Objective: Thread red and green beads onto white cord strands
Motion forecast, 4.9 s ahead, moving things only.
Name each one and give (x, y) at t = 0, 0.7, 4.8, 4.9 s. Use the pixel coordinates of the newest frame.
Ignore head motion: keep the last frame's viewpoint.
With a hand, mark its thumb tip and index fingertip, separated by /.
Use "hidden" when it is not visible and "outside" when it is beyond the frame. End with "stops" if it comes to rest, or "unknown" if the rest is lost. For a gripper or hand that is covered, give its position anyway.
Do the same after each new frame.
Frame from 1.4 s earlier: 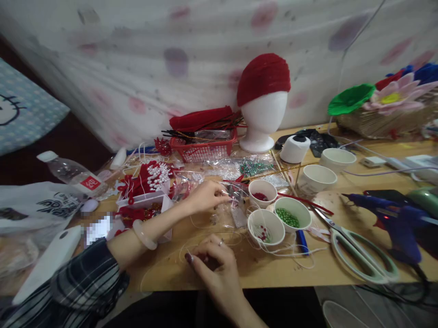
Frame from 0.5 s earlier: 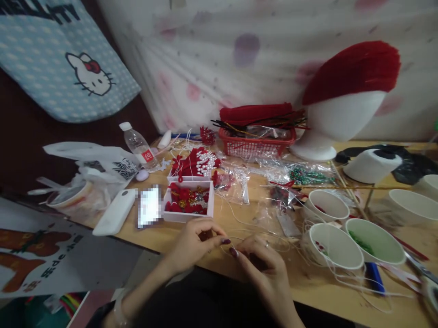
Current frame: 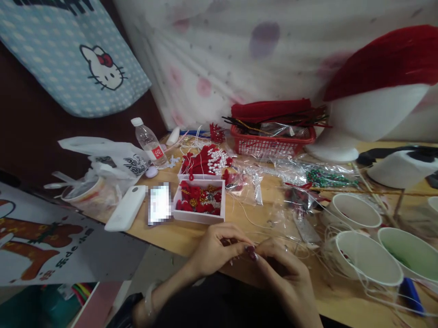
white cord strand: (257, 246) (256, 242) (263, 236) (265, 235)
left hand: (253, 245)/(255, 248) (253, 236)/(252, 244) (262, 236)/(251, 243) (260, 234)/(252, 242)
right hand: (253, 252)/(253, 262) (253, 251)/(249, 251) (263, 245)/(249, 244) (263, 243)/(252, 245)

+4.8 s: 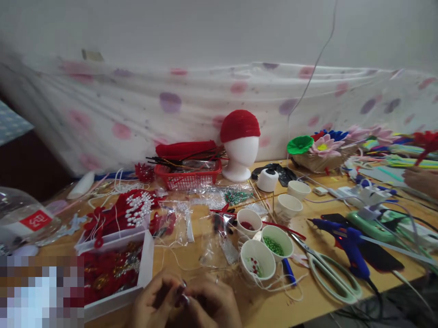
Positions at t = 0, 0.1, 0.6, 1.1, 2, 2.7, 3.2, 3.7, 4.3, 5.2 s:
white cord strand: (188, 281) (190, 279) (190, 270) (189, 276) (189, 279) (188, 280) (188, 280) (188, 278) (187, 283) (188, 284)
left hand: (184, 283)/(180, 296) (183, 281)/(181, 294) (181, 271)/(186, 273) (185, 274)/(188, 276) (188, 274)/(191, 277) (187, 273)/(191, 277) (189, 272)/(193, 276) (189, 276)/(190, 274) (185, 278)/(185, 286) (189, 280)/(188, 283)
right hand: (183, 296)/(176, 301) (184, 292)/(177, 301) (190, 290)/(181, 292) (191, 289)/(185, 294) (192, 288)/(187, 297) (192, 288)/(187, 295) (190, 288)/(187, 297) (190, 288)/(183, 290) (188, 293)/(179, 294) (189, 291)/(180, 291)

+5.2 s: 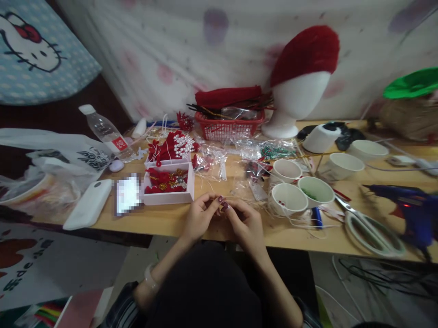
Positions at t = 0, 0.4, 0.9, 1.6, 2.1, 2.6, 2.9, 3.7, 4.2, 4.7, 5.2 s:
white cord strand: (223, 200) (222, 202) (216, 194) (216, 198) (208, 196) (218, 196) (214, 181) (214, 198) (233, 118) (246, 92) (243, 69)
left hand: (225, 197)/(223, 202) (228, 202)/(222, 201) (217, 193)/(217, 192) (221, 204)/(216, 197) (203, 194)/(202, 193) (205, 191)/(205, 191) (195, 186)/(195, 190) (169, 214)/(176, 216) (191, 193)/(198, 200) (221, 178)/(223, 183) (227, 171)/(224, 171)
right hand: (224, 205)/(217, 204) (220, 201)/(219, 195) (215, 199)/(216, 191) (216, 197)/(216, 190) (210, 194)/(210, 188) (219, 184)/(219, 178) (221, 176)/(221, 173) (251, 143)/(251, 143) (271, 48)/(275, 48) outside outside

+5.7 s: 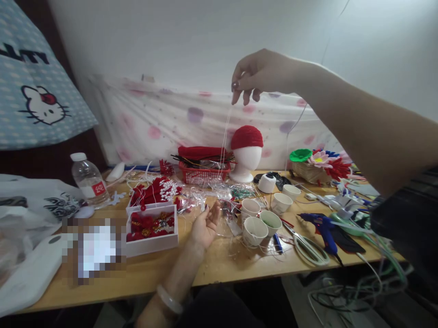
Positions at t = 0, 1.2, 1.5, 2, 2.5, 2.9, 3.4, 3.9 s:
white cord strand: (224, 146) (222, 156) (206, 172) (204, 183) (199, 198) (196, 206) stops
left hand: (209, 209)/(211, 201) (208, 182)/(210, 189) (192, 179)/(191, 179) (190, 178)/(187, 178) (184, 167)/(190, 170) (177, 165)/(184, 166) stops
right hand: (235, 89)/(236, 91) (228, 121)/(229, 123) (210, 176)/(210, 174) (207, 184)/(212, 187) (202, 199)/(200, 202) (204, 200)/(201, 205) (203, 206)/(201, 211) (201, 213)/(196, 216)

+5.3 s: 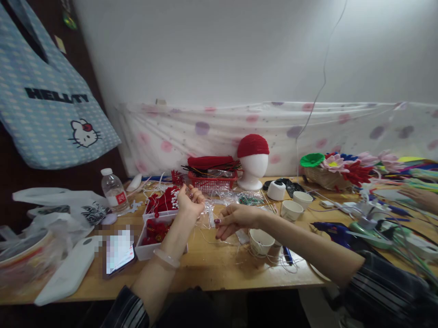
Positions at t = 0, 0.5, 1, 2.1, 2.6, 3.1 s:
white cord strand: (207, 214) (229, 185) (230, 179) (202, 195) (203, 186) (215, 201)
left hand: (184, 182)/(191, 185) (184, 184)/(190, 183) (195, 188)/(199, 191) (173, 211)/(161, 219) (182, 205)/(180, 203) (216, 202)/(215, 204)
right hand: (212, 223)/(215, 228) (259, 166)/(257, 171) (264, 157)/(262, 158) (224, 187)/(228, 190) (215, 196)/(220, 197) (212, 205)/(216, 207)

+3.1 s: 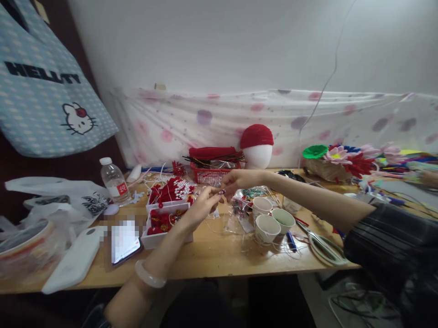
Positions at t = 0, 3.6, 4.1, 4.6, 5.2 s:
white cord strand: (222, 192) (215, 244) (213, 244) (210, 246) (214, 246)
left hand: (225, 193)/(222, 195) (208, 245)/(209, 250) (206, 243)/(211, 242) (209, 247)/(211, 241) (208, 245)/(209, 251)

